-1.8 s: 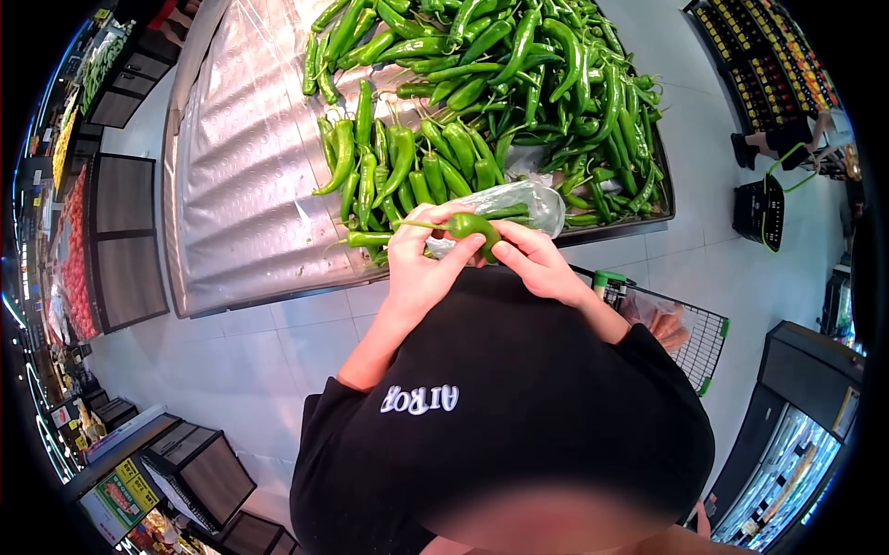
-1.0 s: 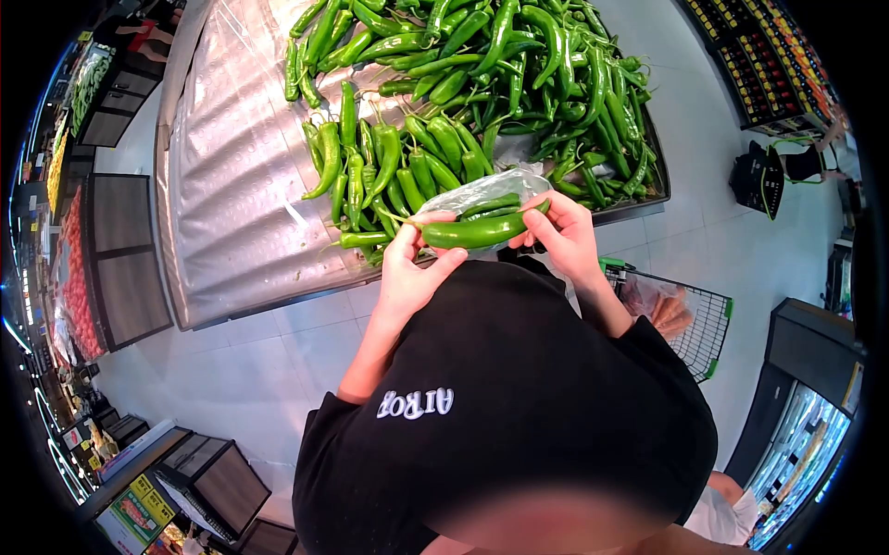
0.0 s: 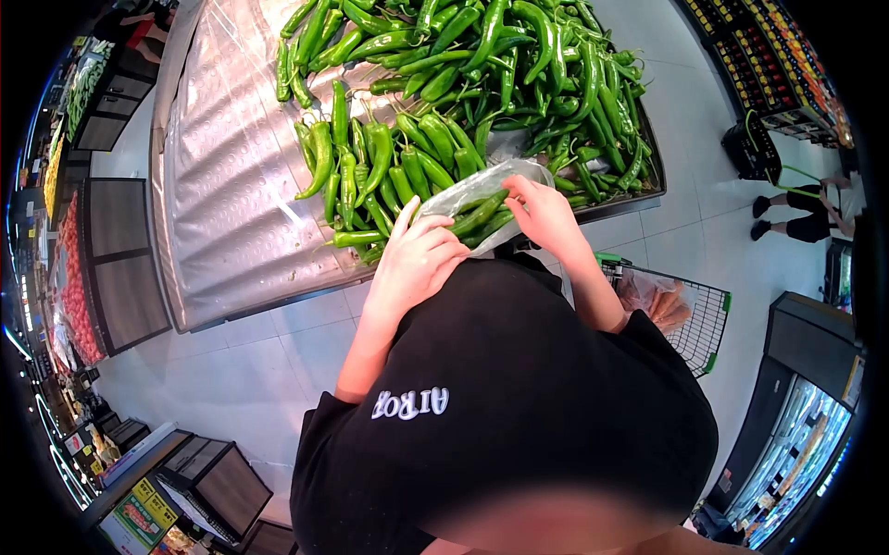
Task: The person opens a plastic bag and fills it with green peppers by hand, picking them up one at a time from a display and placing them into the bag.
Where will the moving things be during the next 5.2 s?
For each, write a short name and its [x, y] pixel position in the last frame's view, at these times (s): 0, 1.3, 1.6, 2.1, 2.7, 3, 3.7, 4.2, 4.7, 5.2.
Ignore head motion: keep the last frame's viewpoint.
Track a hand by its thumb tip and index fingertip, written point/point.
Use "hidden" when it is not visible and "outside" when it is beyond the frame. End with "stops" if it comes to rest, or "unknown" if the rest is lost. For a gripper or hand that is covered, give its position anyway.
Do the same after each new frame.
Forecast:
clear plastic bag: [481, 208] [461, 209] [459, 212] [478, 216] stops
green pepper: [438, 137] [430, 129] [432, 132] [474, 193] [479, 211] [511, 206] [444, 227] [460, 228] [492, 203] [479, 219]
left hand: [460, 256]/[461, 253] [443, 252]/[442, 244] [443, 252]/[442, 244] [432, 224]/[405, 186] [451, 234]/[438, 210] [454, 236]/[441, 208] [394, 225]/[398, 207] [405, 217]/[411, 213] [432, 222]/[410, 193] [426, 218]/[412, 193]
right hand: [507, 201]/[510, 193] [434, 145]/[436, 115] [433, 142]/[439, 115] [508, 200]/[507, 158] [512, 190]/[493, 183] [498, 218]/[509, 181] [476, 241]/[470, 212] [497, 198]/[491, 229] [537, 185]/[529, 185] [498, 223]/[489, 201]

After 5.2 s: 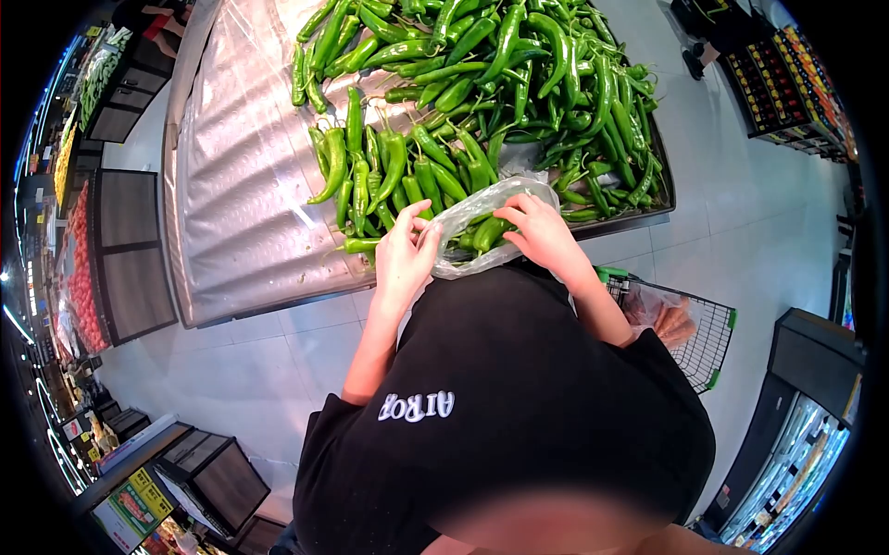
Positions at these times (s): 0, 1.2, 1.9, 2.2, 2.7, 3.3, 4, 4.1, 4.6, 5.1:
clear plastic bag: [489, 225] [495, 231] [497, 234] [498, 235] [513, 237] [513, 237] [513, 237] [513, 237] [507, 224] [496, 221]
green pepper: [413, 190] [414, 190] [413, 187] [384, 200] [443, 219] [455, 227] [496, 218] [525, 195] [495, 228] [496, 247]
left hand: [437, 229]/[424, 204] [424, 205]/[398, 181] [430, 199]/[407, 187] [398, 209]/[375, 187] [437, 238]/[401, 187] [444, 238]/[413, 188] [478, 246]/[448, 189] [464, 240]/[438, 194] [439, 213]/[441, 205] [435, 210]/[439, 209]
right hand: [508, 236]/[499, 214] [503, 245]/[510, 241] [498, 253]/[505, 249] [504, 254]/[510, 249] [493, 257]/[486, 224] [519, 233]/[511, 219] [527, 224]/[513, 218] [557, 212]/[547, 196] [525, 232]/[513, 208] [520, 256]/[508, 235]

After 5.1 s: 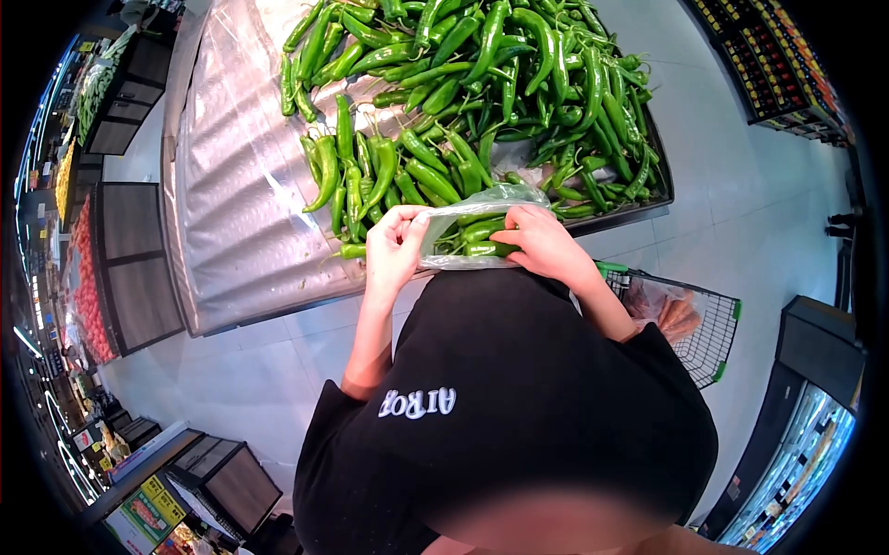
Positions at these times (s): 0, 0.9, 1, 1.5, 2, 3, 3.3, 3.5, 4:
clear plastic bag: [478, 228] [478, 228] [481, 235] [465, 240] [471, 230] [493, 235] [502, 221] stops
green pepper: [440, 96] [440, 96] [440, 96] [440, 96] [440, 96] [443, 104] [439, 176] [479, 236] [509, 209]
left hand: [424, 215]/[428, 213] [416, 213]/[417, 202] [416, 212]/[416, 201] [417, 227]/[392, 202] [450, 256]/[437, 202] [445, 123]/[429, 103] [442, 197]/[422, 168] [480, 252]/[470, 215] [478, 257]/[467, 212]
right hand: [513, 256]/[500, 236] [546, 218]/[554, 228] [547, 204]/[550, 224] [546, 194]/[563, 173] [527, 221]/[527, 185] [513, 255]/[516, 250] [511, 245]/[509, 223] [495, 248]/[485, 213] [526, 207]/[511, 187]

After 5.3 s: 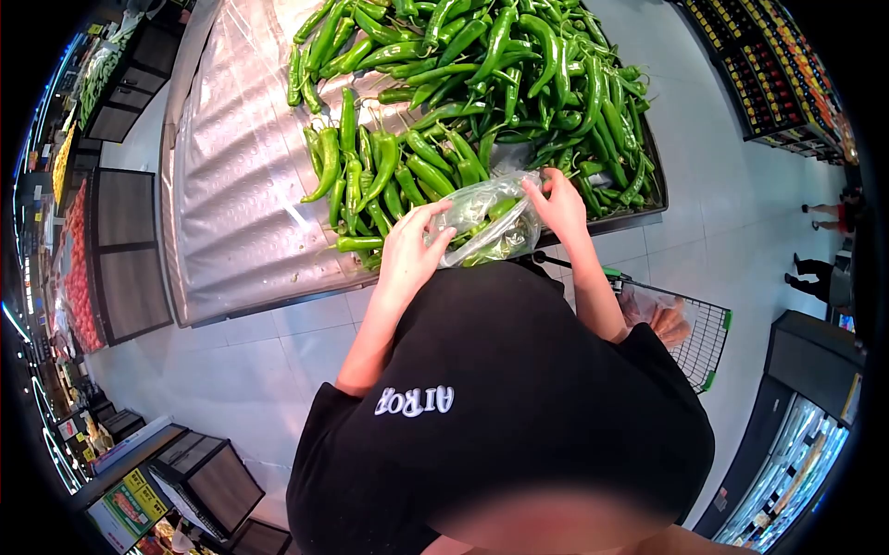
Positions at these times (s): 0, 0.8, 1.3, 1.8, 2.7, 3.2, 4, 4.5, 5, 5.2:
clear plastic bag: [486, 219] [497, 219] [498, 219] [499, 221] [504, 217] [507, 214] [526, 201] stops
green pepper: [503, 210] [516, 211] [521, 214] [521, 214] [521, 214] [521, 214] hidden hidden hidden hidden
green pepper: [431, 175] [431, 175] [431, 175] [431, 175] [429, 176] [437, 165] [448, 196] [488, 221] [482, 215] [481, 224]
left hand: [450, 232]/[446, 211] [422, 214]/[423, 196] [416, 173]/[408, 163] [443, 157]/[410, 149] [424, 188]/[406, 163] [412, 150]/[386, 137] [458, 220]/[346, 143] [476, 233]/[445, 182] [457, 225]/[443, 186] [473, 239]/[450, 189]
right hand: [528, 184]/[547, 172] [579, 208]/[570, 178] [573, 203]/[582, 186] [512, 251]/[518, 249] unknown

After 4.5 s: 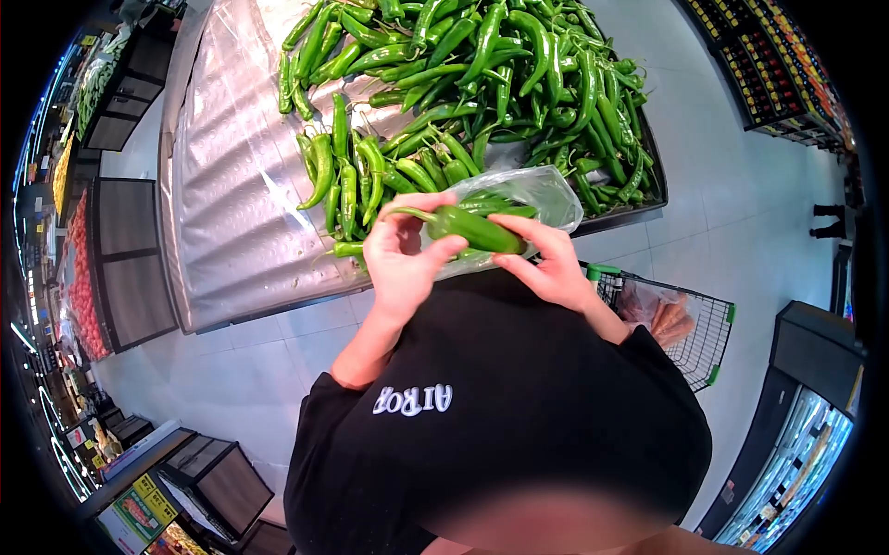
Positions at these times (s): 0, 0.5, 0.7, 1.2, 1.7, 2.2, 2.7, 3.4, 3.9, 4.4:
clear plastic bag: [511, 211] [511, 211] [511, 211] [511, 211] [483, 236] [478, 235] [483, 233] [498, 228] stops
green pepper: [475, 230] [471, 224] [471, 233] [510, 223] [476, 229] [472, 240] hidden hidden hidden hidden
light green pepper: [349, 198] [349, 198] [349, 198] [349, 198] [349, 198] [349, 198] [349, 197] [504, 207] [479, 254] [453, 223]
left hand: [465, 242]/[432, 190] [446, 233]/[431, 194] [463, 247]/[439, 197] [456, 233]/[437, 177] [423, 221]/[420, 218] [426, 218]/[422, 220] [356, 222]/[340, 220] [473, 259]/[479, 234] [478, 269]/[471, 227] [380, 224]/[388, 193]
right hand: [498, 260]/[494, 223] [532, 222]/[522, 215] [535, 217]/[525, 247] [519, 245]/[521, 206] [506, 238]/[490, 214] [498, 245]/[488, 229] [493, 250]/[492, 237] [486, 245]/[478, 215] [473, 273]/[467, 250] [517, 238]/[515, 215]

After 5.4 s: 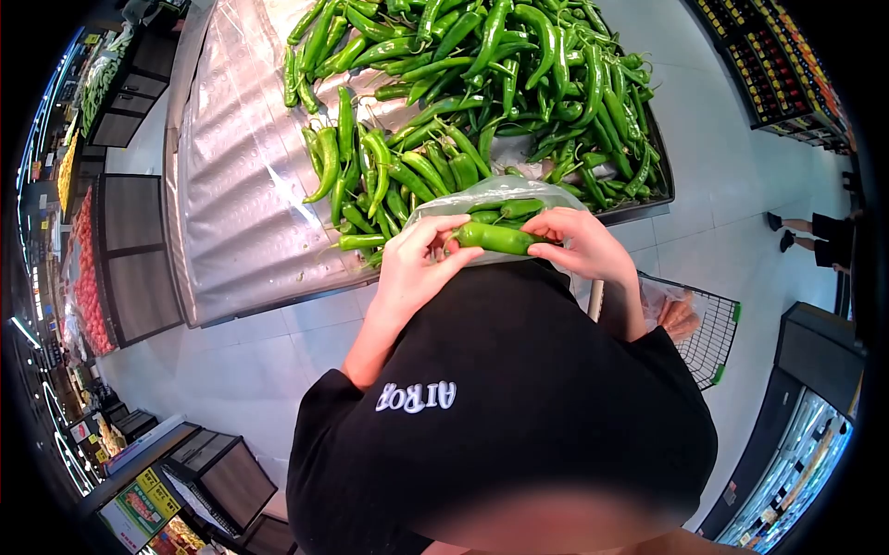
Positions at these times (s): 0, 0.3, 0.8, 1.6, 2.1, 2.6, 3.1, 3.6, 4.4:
light green pepper: [497, 239] [499, 216] [486, 230] hidden hidden hidden hidden hidden hidden
green pepper: [464, 171] [464, 171] [464, 171] [465, 167] [429, 198] [470, 223] [481, 238] [477, 241] [501, 220]
left hand: [472, 251]/[462, 221] [435, 218]/[421, 186] [444, 220]/[436, 208] [483, 167]/[452, 173] [422, 216]/[417, 184] [456, 239]/[442, 196] [470, 257]/[463, 209] [439, 242]/[429, 208] [466, 236]/[462, 210]
right hand: [532, 247]/[530, 233] [541, 222]/[537, 207] [511, 235]/[509, 221] [506, 255]/[514, 249] [509, 230]/[516, 188] [509, 237]/[506, 211] [503, 245]/[498, 226] [525, 237]/[512, 234] [525, 237]/[518, 203]

